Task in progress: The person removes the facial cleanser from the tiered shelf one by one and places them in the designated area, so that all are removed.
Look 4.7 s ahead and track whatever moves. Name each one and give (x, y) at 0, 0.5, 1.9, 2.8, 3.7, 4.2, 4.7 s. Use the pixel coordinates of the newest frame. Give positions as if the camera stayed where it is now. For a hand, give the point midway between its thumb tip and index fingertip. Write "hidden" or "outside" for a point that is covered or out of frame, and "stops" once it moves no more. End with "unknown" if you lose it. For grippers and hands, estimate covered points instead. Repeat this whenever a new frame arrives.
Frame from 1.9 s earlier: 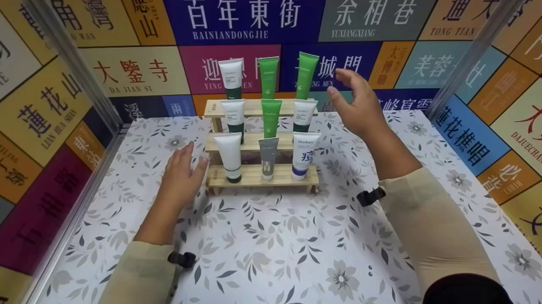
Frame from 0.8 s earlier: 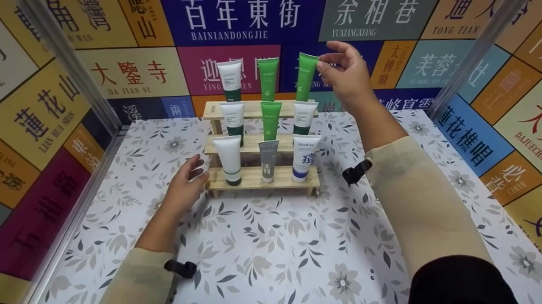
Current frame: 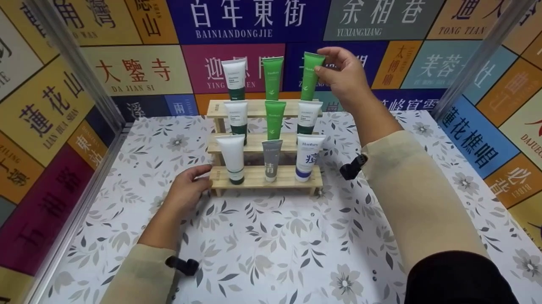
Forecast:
bright green cleanser tube: (310, 77) (322, 78) (348, 143) (340, 152) stops
right hand: (322, 57) (337, 59) (361, 119) (351, 129) (346, 134) (349, 136) (352, 136)

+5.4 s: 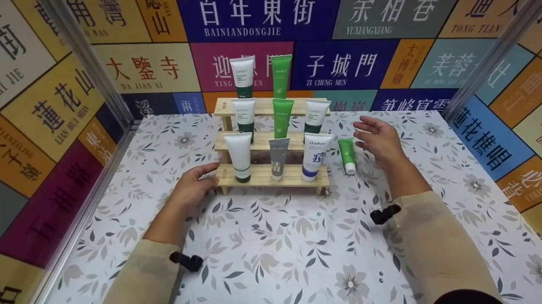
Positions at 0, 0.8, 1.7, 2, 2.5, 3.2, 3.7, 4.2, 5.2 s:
bright green cleanser tube: (280, 78) (280, 78) (280, 78) (280, 78) (280, 78) (281, 78) (295, 78) (329, 78) (364, 116)
right hand: (362, 121) (352, 96) (328, 63) (316, 58) (304, 53) (293, 55) (307, 55) (344, 56) (380, 92)

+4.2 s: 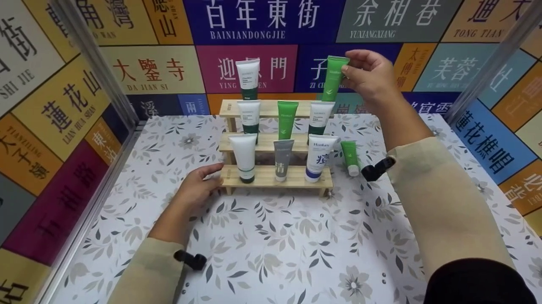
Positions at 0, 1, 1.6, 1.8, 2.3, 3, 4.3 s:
bright green cleanser tube: (333, 81) (367, 119) (375, 147) (375, 150) (373, 154) (370, 157) (372, 158)
right hand: (348, 59) (384, 95) (389, 121) (386, 124) (383, 129) (380, 134) (383, 137)

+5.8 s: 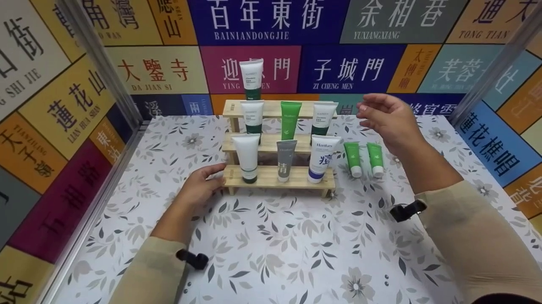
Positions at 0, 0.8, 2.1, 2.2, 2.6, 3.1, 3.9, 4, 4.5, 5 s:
white and dark green tube: (252, 80) (252, 80) (252, 80) (252, 80) (252, 80) (255, 82) (313, 77) (321, 77) (367, 94) (386, 119)
right hand: (365, 100) (333, 67) (276, 55) (276, 54) (266, 62) (268, 66) (329, 57) (339, 57) (386, 74) (405, 99)

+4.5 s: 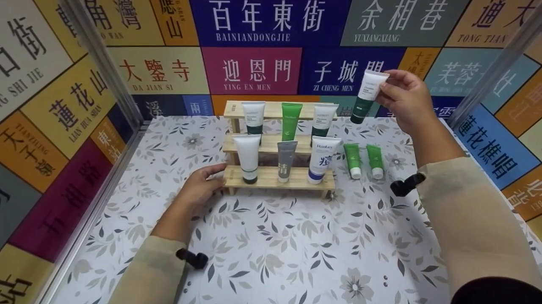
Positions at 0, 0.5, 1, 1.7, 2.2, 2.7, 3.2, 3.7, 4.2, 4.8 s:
white and dark green tube: (367, 96) (385, 121) (401, 139) (401, 155) (398, 156) (396, 158) stops
right hand: (386, 76) (405, 102) (416, 117) (411, 133) (408, 135) (407, 140) (411, 144) (412, 135) (400, 128) (383, 122)

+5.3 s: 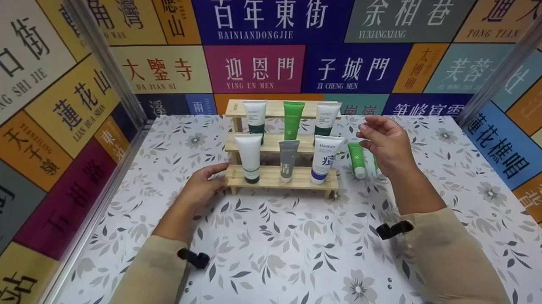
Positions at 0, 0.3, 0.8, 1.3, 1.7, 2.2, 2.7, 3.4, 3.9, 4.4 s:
white and dark green tube: (325, 120) (325, 120) (325, 120) (326, 121) (331, 121) (357, 126) (384, 134) (425, 145) (440, 154) (438, 158)
right hand: (367, 119) (357, 115) (348, 109) (341, 106) (348, 106) (376, 108) (403, 116) (445, 125) (457, 134) (454, 136)

